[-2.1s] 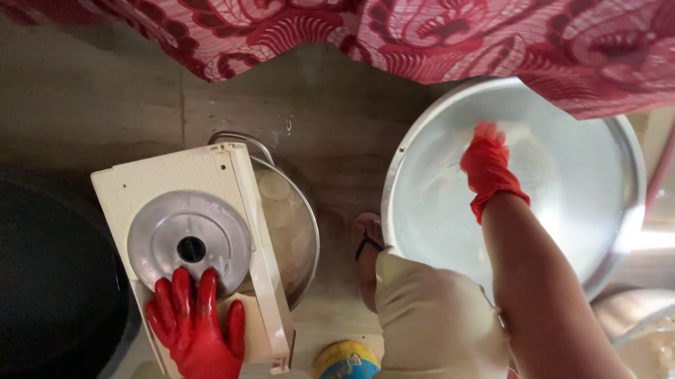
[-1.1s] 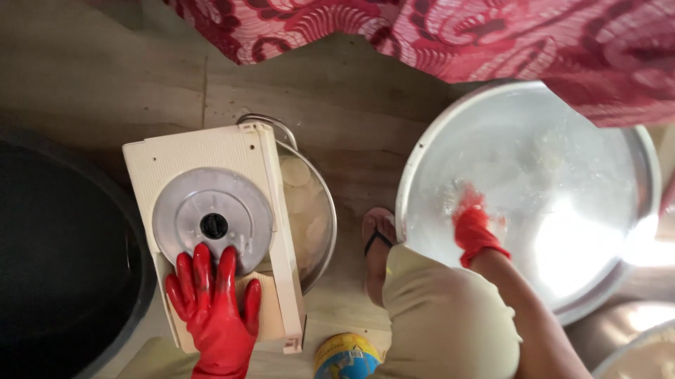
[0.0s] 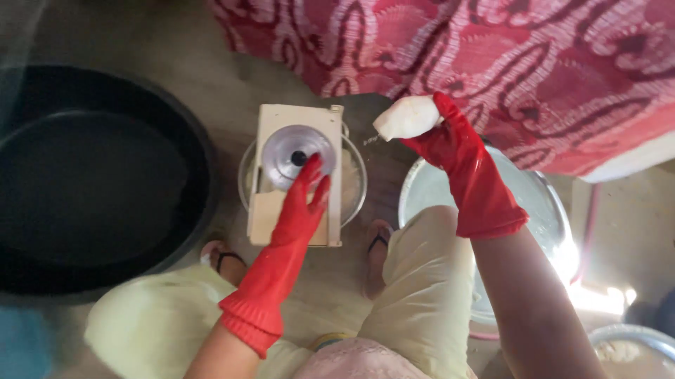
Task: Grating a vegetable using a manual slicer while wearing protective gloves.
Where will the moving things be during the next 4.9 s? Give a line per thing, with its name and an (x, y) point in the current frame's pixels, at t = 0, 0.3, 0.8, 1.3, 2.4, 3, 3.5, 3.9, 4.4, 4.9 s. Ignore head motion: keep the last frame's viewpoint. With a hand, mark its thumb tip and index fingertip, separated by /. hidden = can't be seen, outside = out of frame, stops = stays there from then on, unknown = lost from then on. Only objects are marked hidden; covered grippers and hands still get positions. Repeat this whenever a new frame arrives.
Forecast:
peeled white potato: (407, 118) (342, 154) (333, 148) (327, 137) (314, 128) (321, 133) (319, 137) (324, 135) (322, 141) (321, 141)
left hand: (329, 186)/(316, 156) (349, 168)/(322, 136) (300, 163)/(325, 161) (311, 141)/(300, 130) (339, 123)/(311, 105) (348, 126)/(332, 113) (347, 126)/(317, 109) (349, 127)/(338, 116) (349, 129)/(324, 110) (349, 129)/(323, 111)
right hand: (439, 93)/(416, 97) (368, 120)/(351, 135) (361, 112)/(354, 112) (374, 114)/(364, 105) (356, 129)/(362, 103) (358, 124)/(371, 97) (360, 125)/(385, 98) stops

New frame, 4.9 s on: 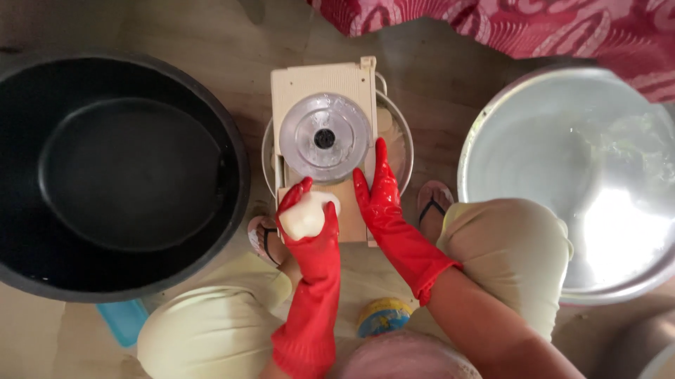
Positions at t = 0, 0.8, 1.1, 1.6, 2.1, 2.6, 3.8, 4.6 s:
peeled white potato: (307, 215) (303, 170) (304, 189) (304, 189) (299, 156) (303, 152) (304, 215) (301, 161)
left hand: (339, 193)/(305, 179) (334, 160)/(300, 146) (337, 177)/(302, 166) (337, 173)/(300, 164) (333, 141)/(295, 133) (331, 146)/(303, 132) (335, 190)/(300, 179) (330, 153)/(295, 141)

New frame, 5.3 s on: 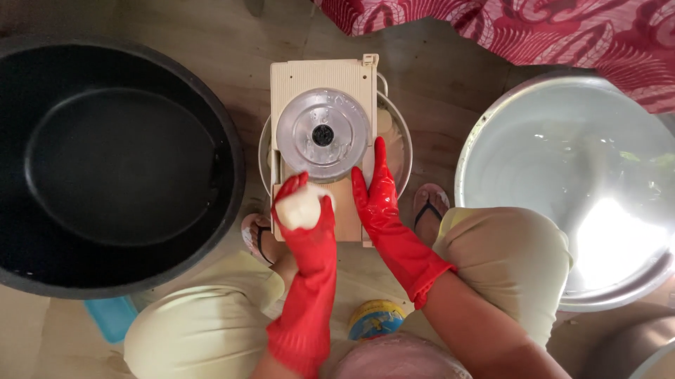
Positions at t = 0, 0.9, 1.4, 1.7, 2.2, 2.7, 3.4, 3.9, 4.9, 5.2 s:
peeled white potato: (302, 207) (305, 208) (303, 207) (300, 140) (303, 142) (301, 146) (306, 210) (299, 148) (307, 185) (314, 209)
left hand: (335, 188)/(305, 173) (334, 188)/(303, 172) (336, 186)/(301, 173) (334, 131)/(295, 122) (333, 137)/(298, 122) (330, 138)/(299, 124) (333, 191)/(313, 173) (332, 144)/(281, 124) (338, 196)/(312, 162) (344, 213)/(315, 189)
right hand: (354, 172)/(382, 139) (355, 169)/(380, 137) (354, 172)/(380, 139) (355, 173)/(381, 140) (356, 169)/(381, 137) (355, 171)/(379, 139) (353, 171)/(379, 138) (339, 174)/(344, 148) (348, 164)/(381, 142) (350, 167)/(373, 154)

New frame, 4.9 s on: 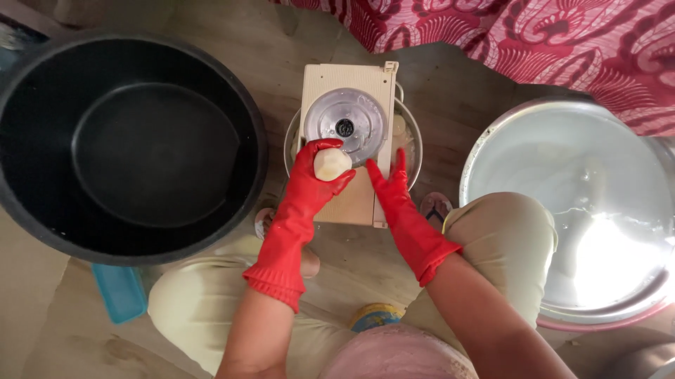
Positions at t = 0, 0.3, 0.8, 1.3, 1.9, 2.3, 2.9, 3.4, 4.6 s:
peeled white potato: (332, 163) (337, 184) (339, 185) (339, 194) (341, 166) (341, 194) (339, 157) (341, 163) (338, 156)
left hand: (358, 176)/(339, 143) (363, 191)/(339, 166) (368, 183)/(343, 161) (372, 193)/(340, 170) (372, 166)/(338, 144) (373, 193)/(340, 169) (370, 158)/(337, 139) (371, 161)/(336, 141) (368, 155)/(334, 135)

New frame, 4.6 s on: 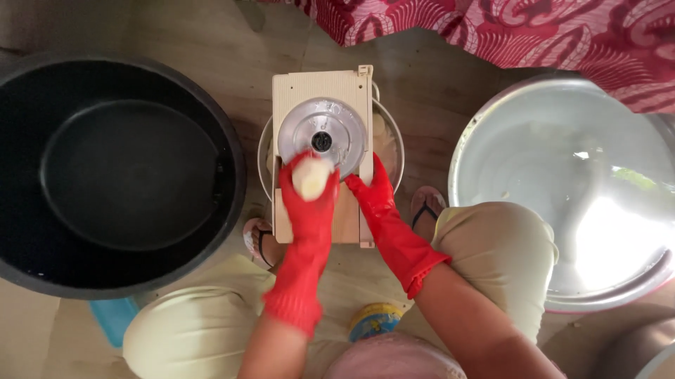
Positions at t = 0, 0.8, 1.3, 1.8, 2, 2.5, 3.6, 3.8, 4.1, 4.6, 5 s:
peeled white potato: (311, 177) (311, 175) (319, 147) (320, 219) (321, 181) (318, 186) (312, 158) (312, 196) (309, 159) (317, 161) (317, 193)
left hand: (344, 171)/(305, 155) (343, 166)/(301, 153) (348, 159)/(325, 123) (346, 214)/(318, 190) (347, 177)/(318, 157) (347, 181)/(316, 161) (339, 154)/(308, 141) (340, 188)/(311, 171) (336, 159)/(306, 144) (345, 158)/(315, 143) (345, 188)/(314, 171)

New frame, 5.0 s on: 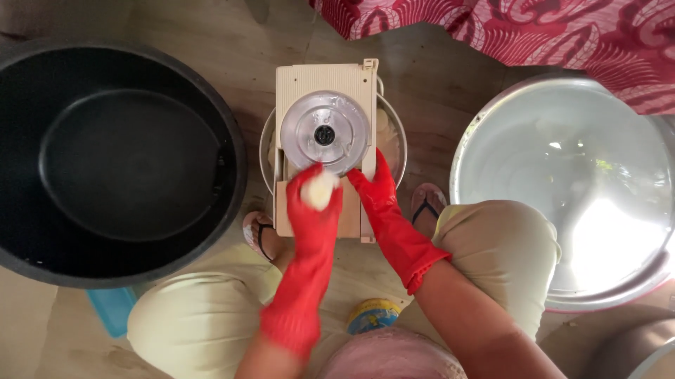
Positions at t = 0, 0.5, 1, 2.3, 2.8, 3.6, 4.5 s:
peeled white potato: (319, 191) (318, 209) (317, 213) (317, 157) (315, 156) (313, 208) (318, 161)
left hand: (347, 187)/(317, 169) (345, 200)/(318, 183) (344, 207)/(318, 189) (342, 158)/(313, 143) (341, 154)/(312, 140) (340, 200)/(313, 184) (330, 172)/(311, 134)
right hand: (346, 166)/(374, 150) (345, 167)/(374, 151) (345, 169)/(373, 152) (345, 169)/(374, 152) (345, 167)/(375, 151) (346, 167)/(374, 151) (341, 198)/(367, 162)

